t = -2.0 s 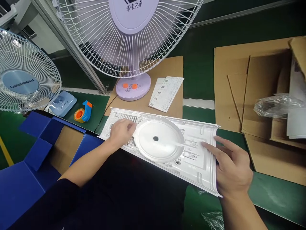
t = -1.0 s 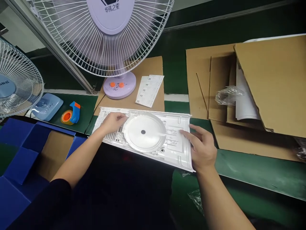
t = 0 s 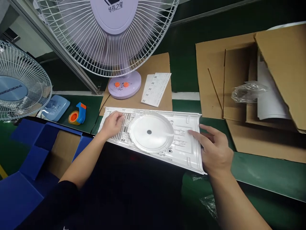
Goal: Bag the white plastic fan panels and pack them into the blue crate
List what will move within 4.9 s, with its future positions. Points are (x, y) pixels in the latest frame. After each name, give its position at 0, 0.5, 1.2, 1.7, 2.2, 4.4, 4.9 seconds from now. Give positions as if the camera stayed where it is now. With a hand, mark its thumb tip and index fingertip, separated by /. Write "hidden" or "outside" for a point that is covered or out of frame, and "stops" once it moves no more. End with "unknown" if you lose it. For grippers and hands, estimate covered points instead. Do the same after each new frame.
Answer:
white plastic fan panel: (151, 137) (149, 136) (145, 131) (137, 133) (132, 124) stops
clear plastic bag: (209, 206) (209, 206) (209, 206) (209, 206) (209, 206) (209, 206) outside
left hand: (123, 117)/(123, 119) (132, 127)/(123, 135) (132, 123)/(122, 127) (129, 121)/(120, 125) (129, 119)/(121, 123) outside/(284, 211) (305, 222)/(294, 218)
right hand: (194, 137)/(191, 132) (196, 139)/(187, 132) (194, 140)/(184, 131) (182, 156)/(176, 147) (184, 157)/(178, 145) (226, 210)/(230, 215) (240, 219)/(246, 225)

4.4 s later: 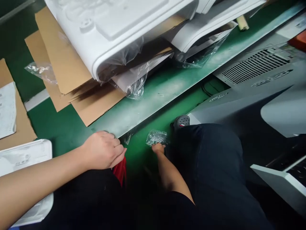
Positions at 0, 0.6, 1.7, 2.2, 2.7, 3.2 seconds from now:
clear plastic bag: (156, 138) (158, 142) hidden hidden (96, 178) outside
left hand: (126, 150)/(114, 154) (125, 149)/(118, 154) (126, 147)/(116, 154) (124, 149)/(114, 151) outside/(96, 224) outside
right hand: (152, 144)/(155, 145) (160, 141)/(164, 140) unknown

